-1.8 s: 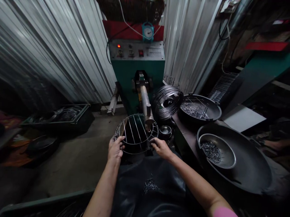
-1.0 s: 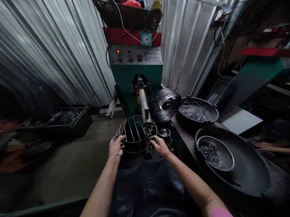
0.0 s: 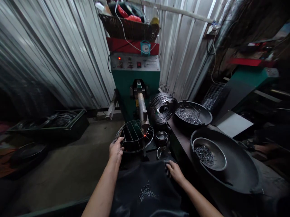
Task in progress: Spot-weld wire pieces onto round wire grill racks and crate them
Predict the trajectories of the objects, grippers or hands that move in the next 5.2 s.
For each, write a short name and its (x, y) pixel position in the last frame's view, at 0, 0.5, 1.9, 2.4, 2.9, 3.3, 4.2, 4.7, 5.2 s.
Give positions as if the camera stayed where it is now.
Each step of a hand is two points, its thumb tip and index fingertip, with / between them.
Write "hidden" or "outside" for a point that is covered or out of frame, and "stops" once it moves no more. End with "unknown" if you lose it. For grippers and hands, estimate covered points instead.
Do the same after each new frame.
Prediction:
handful of short wire pieces: hidden hidden hidden hidden (200, 154) (199, 151) (205, 155) (214, 155) (207, 159)
left hand: (124, 137)/(120, 140) (124, 136)/(119, 137) (112, 148)/(116, 148) unknown
right hand: (166, 163)/(164, 164) (145, 143)/(143, 143) (161, 156)/(159, 150) (188, 172)/(185, 166) (200, 160)/(202, 153) (199, 157)/(200, 151) (204, 156)/(204, 153) (210, 152)/(211, 153) (203, 158)/(203, 156)

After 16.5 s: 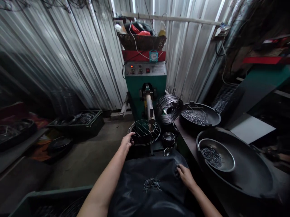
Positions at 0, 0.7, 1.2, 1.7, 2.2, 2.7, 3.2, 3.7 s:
right hand: (176, 167)/(177, 168) (152, 143)/(150, 144) (152, 141)/(151, 142) (153, 136)/(152, 137) (152, 135)/(152, 137) (175, 159)/(172, 156) (176, 160)/(175, 158) (173, 154)/(173, 154)

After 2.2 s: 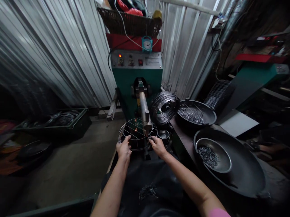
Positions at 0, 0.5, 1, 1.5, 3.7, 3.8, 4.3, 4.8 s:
flat metal file: hidden hidden hidden hidden (236, 214) (231, 209) (175, 151) (167, 156)
right hand: (148, 140)/(147, 142) (173, 163)/(169, 160) (174, 164)/(173, 162) (171, 158)/(171, 159) outside/(233, 213) (229, 214)/(227, 209) (169, 156)/(169, 147) unknown

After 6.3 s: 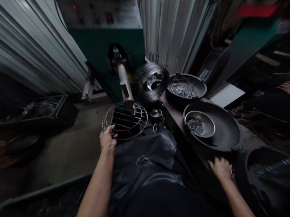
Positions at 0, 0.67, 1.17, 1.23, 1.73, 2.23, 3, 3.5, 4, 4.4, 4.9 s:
single short wire piece: hidden hidden hidden hidden (154, 151) (157, 146) (160, 138) (153, 133) (145, 128) (137, 123) (137, 121)
right hand: (209, 159)/(210, 159) (142, 159)/(142, 160) (151, 156)/(151, 158) (149, 158)/(150, 159) (157, 150)/(157, 151) (162, 145)/(161, 147) (161, 140)/(158, 140) (160, 145)/(160, 143) (157, 126)/(156, 126) (137, 124)/(138, 124) (137, 122)/(138, 122)

